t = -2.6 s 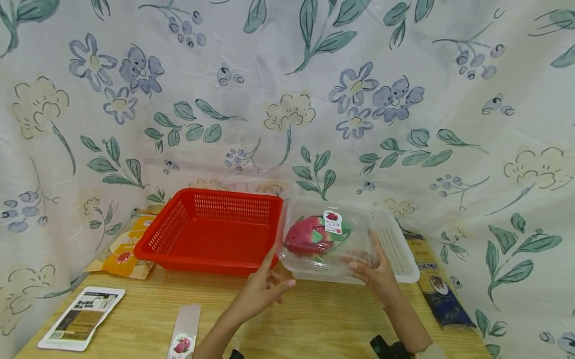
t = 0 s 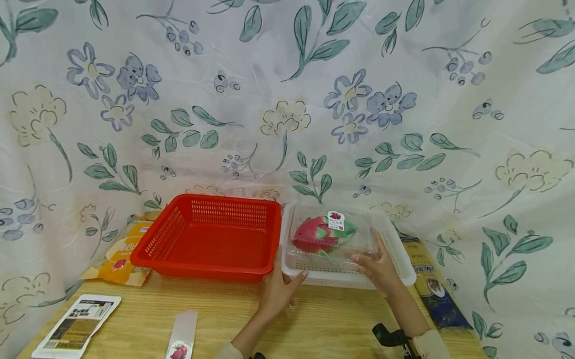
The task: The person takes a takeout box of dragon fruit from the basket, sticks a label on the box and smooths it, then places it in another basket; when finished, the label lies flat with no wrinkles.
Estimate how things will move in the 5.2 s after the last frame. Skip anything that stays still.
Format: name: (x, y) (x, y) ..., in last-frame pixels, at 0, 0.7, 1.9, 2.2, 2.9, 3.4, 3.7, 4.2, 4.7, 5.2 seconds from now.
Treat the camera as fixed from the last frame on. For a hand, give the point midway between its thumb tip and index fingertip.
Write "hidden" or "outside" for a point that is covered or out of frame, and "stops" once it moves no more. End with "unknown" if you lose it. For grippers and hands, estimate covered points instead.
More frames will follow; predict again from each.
right hand: (359, 241) (359, 238) (354, 232) (354, 233) (352, 233) (350, 233) (350, 235) (352, 241) (354, 246) (353, 249)

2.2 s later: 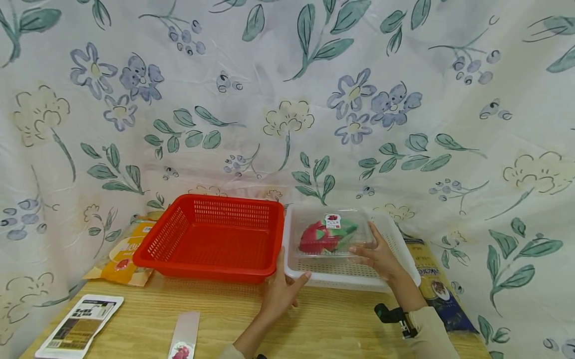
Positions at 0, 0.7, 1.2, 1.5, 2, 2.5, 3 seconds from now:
right hand: (357, 234) (356, 234) (353, 235) (353, 236) (355, 242) (358, 247) (357, 251)

